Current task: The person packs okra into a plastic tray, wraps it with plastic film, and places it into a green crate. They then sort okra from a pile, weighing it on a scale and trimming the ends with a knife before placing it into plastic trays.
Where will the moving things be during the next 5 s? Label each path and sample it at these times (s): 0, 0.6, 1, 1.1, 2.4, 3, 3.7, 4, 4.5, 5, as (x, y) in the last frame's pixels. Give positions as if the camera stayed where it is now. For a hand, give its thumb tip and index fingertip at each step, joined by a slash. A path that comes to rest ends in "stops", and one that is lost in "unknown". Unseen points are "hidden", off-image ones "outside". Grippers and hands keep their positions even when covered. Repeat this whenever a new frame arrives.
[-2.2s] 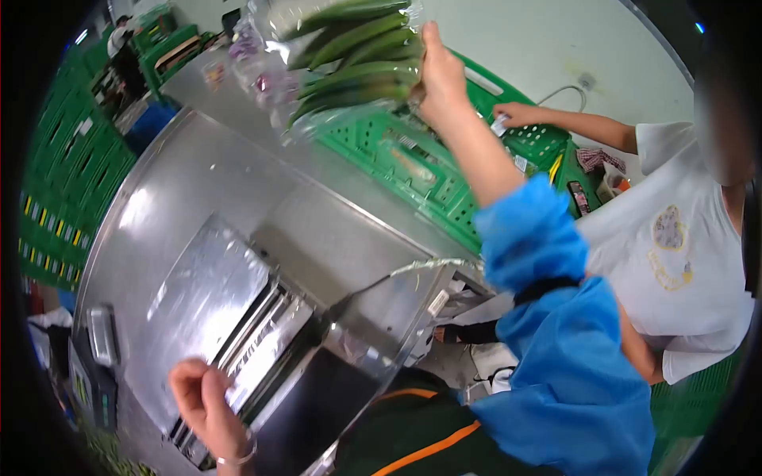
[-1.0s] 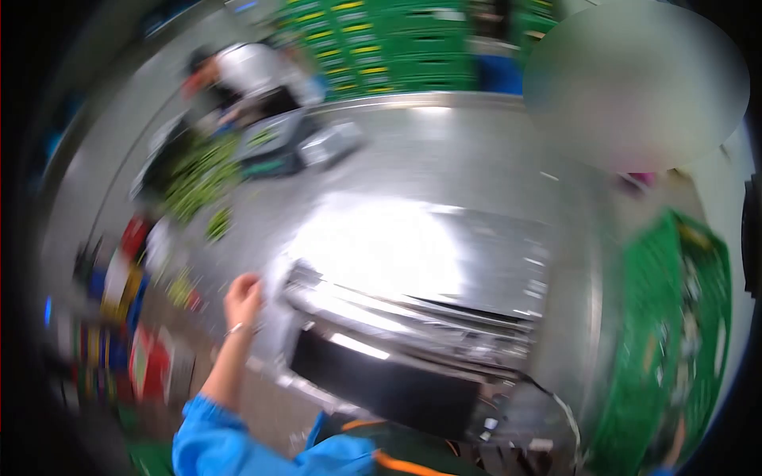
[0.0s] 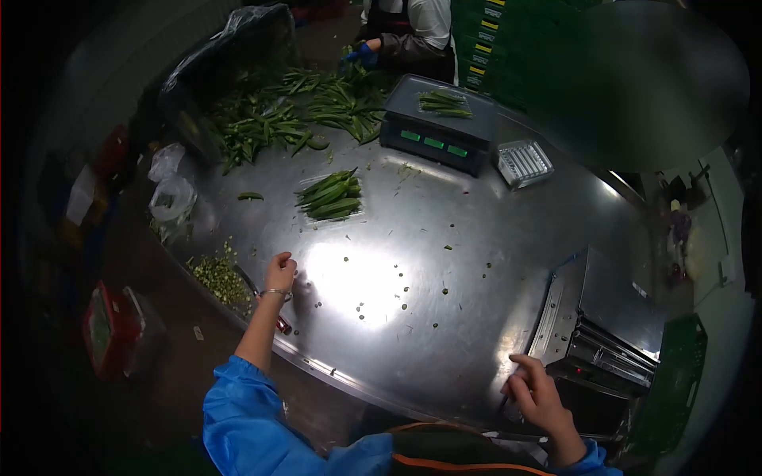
clear tray full of okra: (330, 195) (330, 195) (328, 184) (326, 163) (444, 109) stops
clear tray with four okra pods: (445, 105) (445, 105) (445, 105) (445, 105) (398, 208) (385, 201) stops
small bunch of okra: hidden hidden hidden hidden hidden (452, 104) (394, 86) (366, 248) (344, 281) (324, 287)
clear plastic tray: hidden hidden hidden hidden hidden hidden (528, 138) (336, 299) (331, 258) (331, 258)
empty clear plastic tray: hidden hidden hidden hidden hidden hidden hidden (473, 151) (481, 194) (455, 196)
left hand: (294, 262)/(291, 256) (301, 214)/(299, 216) (293, 186)/(292, 186) (291, 164)/(290, 165) (412, 74)/(413, 66) (437, 111)/(436, 98) (400, 103)/(399, 99) (349, 205)/(365, 193) (327, 246)/(346, 244) (383, 132)/(386, 119)
right hand: (519, 377)/(517, 368) (405, 182)/(409, 184) (474, 122)/(482, 124) (479, 115)/(487, 117) (418, 229)/(421, 232) (508, 173)/(512, 171) (526, 178)/(526, 175) (380, 294)/(370, 283) (464, 214)/(470, 205) (442, 238)/(440, 228)

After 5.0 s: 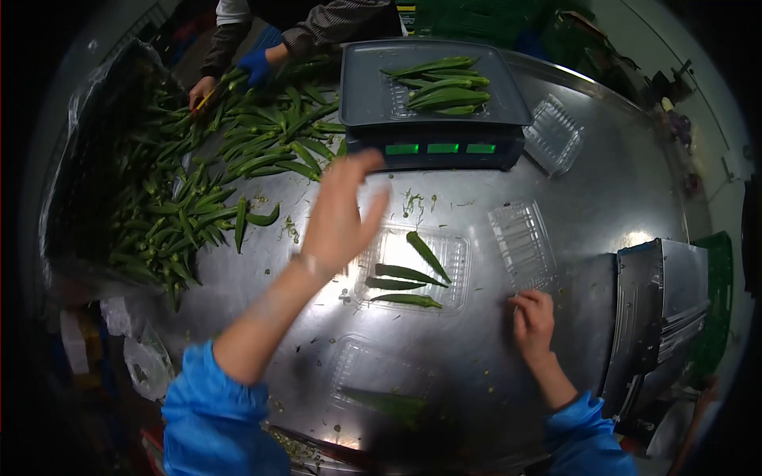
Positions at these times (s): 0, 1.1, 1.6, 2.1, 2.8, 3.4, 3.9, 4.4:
clear tray full of okra: (441, 88) (558, 367) (615, 372) (669, 311) (684, 285) (684, 285) (684, 285) hidden
empty clear plastic tray: (523, 246) (507, 237) stops
left hand: (384, 200)/(376, 166) (501, 387)/(488, 381) (582, 394)/(574, 387) (656, 320)/(649, 313) (390, 439)/(400, 429) (348, 425)/(350, 398) (210, 331)/(210, 316) (183, 232)/(174, 220)
right hand: (519, 308)/(515, 299) (598, 389)/(604, 375) (652, 391)/(650, 371) (691, 348)/(683, 335) (701, 285)/(701, 280) (416, 310)/(414, 275) (243, 249)/(244, 233) (224, 239)/(230, 225)

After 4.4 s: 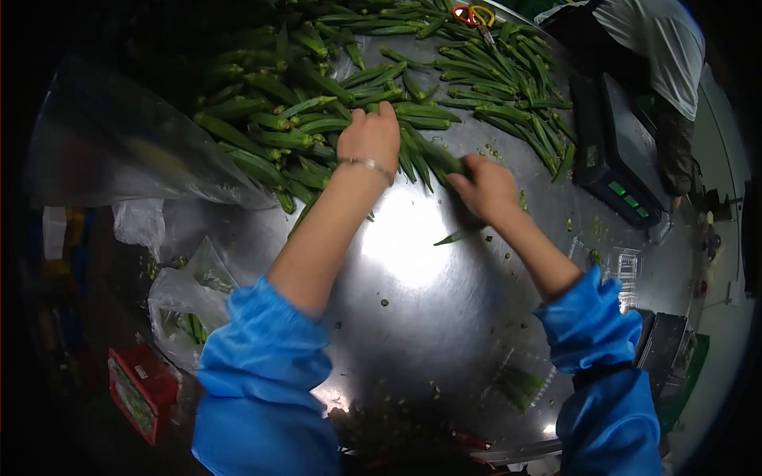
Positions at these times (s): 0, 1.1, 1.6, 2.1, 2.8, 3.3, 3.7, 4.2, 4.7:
large bunch of okra: hidden (352, 343) (388, 286) (344, 312) (308, 347) (318, 347) (290, 354) (305, 355) (354, 362)
okra pod: hidden hidden (423, 296) (358, 344) (358, 344) (358, 344) (358, 344) (379, 326) (355, 381)
okra pod: hidden hidden (462, 255) (406, 318) (397, 286) (370, 291) (395, 269) (306, 345) (346, 361)
slender okra pod: hidden (451, 142) (495, 190) (468, 244) stops
left hand: (388, 140)/(375, 113) (353, 330)/(361, 320) (404, 302)/(396, 280) (365, 322)/(360, 300) (330, 361)/(316, 331) (326, 363)/(309, 339) (312, 364)/(304, 334) (318, 361)/(319, 332) (369, 374)/(368, 347)
right hand: (456, 181)/(466, 167) (458, 203)/(440, 199) (452, 291)/(426, 257) (414, 359)/(393, 342) (426, 284)/(414, 289) (400, 333)/(394, 343) (415, 300)/(420, 295) (419, 338)/(420, 322) (465, 239)/(480, 252)

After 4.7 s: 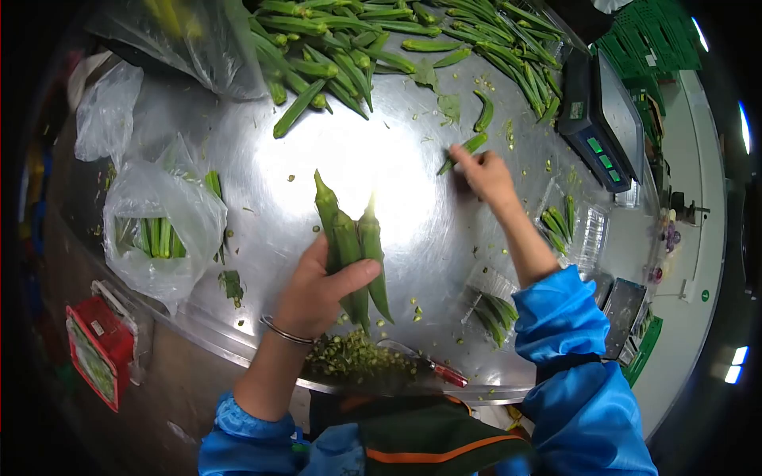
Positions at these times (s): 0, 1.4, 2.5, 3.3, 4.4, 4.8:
large bunch of okra: (352, 253) (318, 203) (302, 226) (338, 235) (309, 220) (359, 179)
handful of okra pods: hidden hidden hidden hidden (496, 58) (509, 115)
left hand: (371, 267)/(368, 236) (265, 172)/(303, 152) (336, 247)/(326, 208) (371, 239)/(357, 199) (352, 250)/(348, 224) (393, 205)/(390, 175)
right hand: (460, 150)/(471, 166) (402, 256)/(417, 206) (447, 117)/(446, 103) (425, 133)/(404, 144) (502, 68)/(514, 54) (524, 107)/(489, 103)

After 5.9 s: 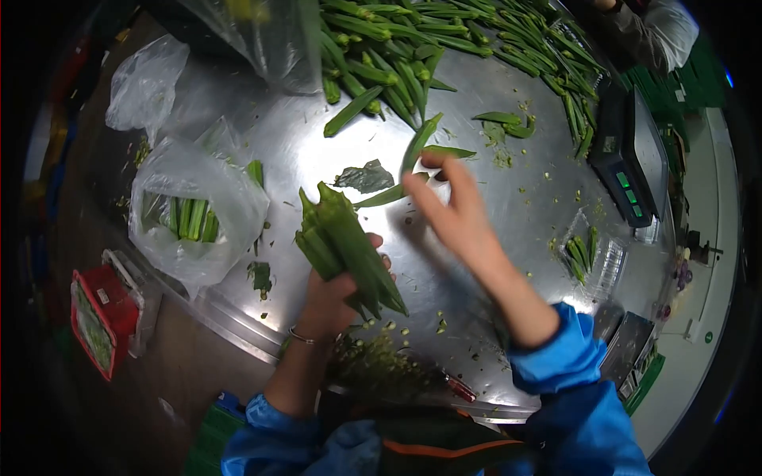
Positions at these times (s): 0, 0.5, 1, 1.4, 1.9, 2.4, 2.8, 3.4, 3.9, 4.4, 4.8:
large bunch of okra: (343, 248) (357, 229) (299, 325) (287, 351) (314, 316) (314, 297) (332, 283) (378, 248) (426, 278) (440, 346) (396, 348)
okra pod: hidden (306, 259) (269, 253) stops
okra pod: hidden hidden hidden hidden hidden hidden (464, 157) (493, 196) (519, 236) (524, 328) (522, 338)
left hand: (367, 271)/(364, 228) (389, 259)/(390, 210) (334, 350)/(326, 314) (320, 380)/(314, 343) (344, 348)/(338, 303) (353, 321)/(345, 294) (355, 318)/(358, 276) (396, 281)/(408, 246) (447, 328)/(458, 263) (446, 365)/(456, 332) (410, 370)/(404, 332)
right hand: (407, 186)/(421, 162) (435, 246)/(439, 214) (393, 303)/(392, 266) (313, 199)/(303, 161) (431, 101)/(426, 69) (478, 186)/(461, 172) (496, 124)/(482, 105) (458, 173)/(456, 151) (530, 256)/(511, 240) (532, 347)/(535, 334) (540, 356)/(533, 342)

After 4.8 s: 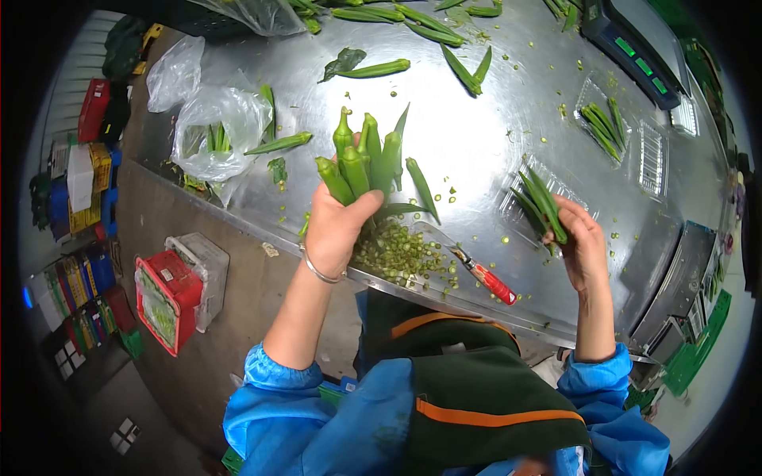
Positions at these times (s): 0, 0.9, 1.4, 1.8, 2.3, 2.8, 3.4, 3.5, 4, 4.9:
large bunch of okra: (361, 167) (407, 149) (358, 153) (349, 119) (338, 136) (359, 134) (413, 187) (451, 183) (575, 226) (579, 210)
okra pod: (460, 69) (460, 69) (450, 64) (465, 88) hidden hidden hidden hidden hidden hidden
okra pod: (432, 34) (432, 34) (432, 34) (432, 34) (424, 33) (491, 78) (573, 130) (600, 151) (606, 229) (591, 201)
long okra pod: hidden hidden (423, 18) (423, 18) (423, 18) (472, 64) (506, 147) (506, 147) (506, 147) (506, 157)
left hand: (381, 192)/(368, 152) (426, 190)/(426, 139) (372, 192)/(382, 155) (377, 158)/(373, 102) (356, 166)/(361, 133) (363, 158)/(377, 130) (412, 190)/(424, 162) (468, 212)/(466, 170) (551, 252)/(591, 214) (515, 161)/(513, 156)
right hand: (563, 209)/(554, 197) (483, 170)/(473, 175) (460, 73)/(464, 62) (476, 71)/(458, 83) (428, 45)/(433, 23) (502, 66)/(464, 67) (600, 140)/(582, 139) (624, 169)/(609, 157) (610, 250)/(611, 235) (599, 244)/(602, 233)

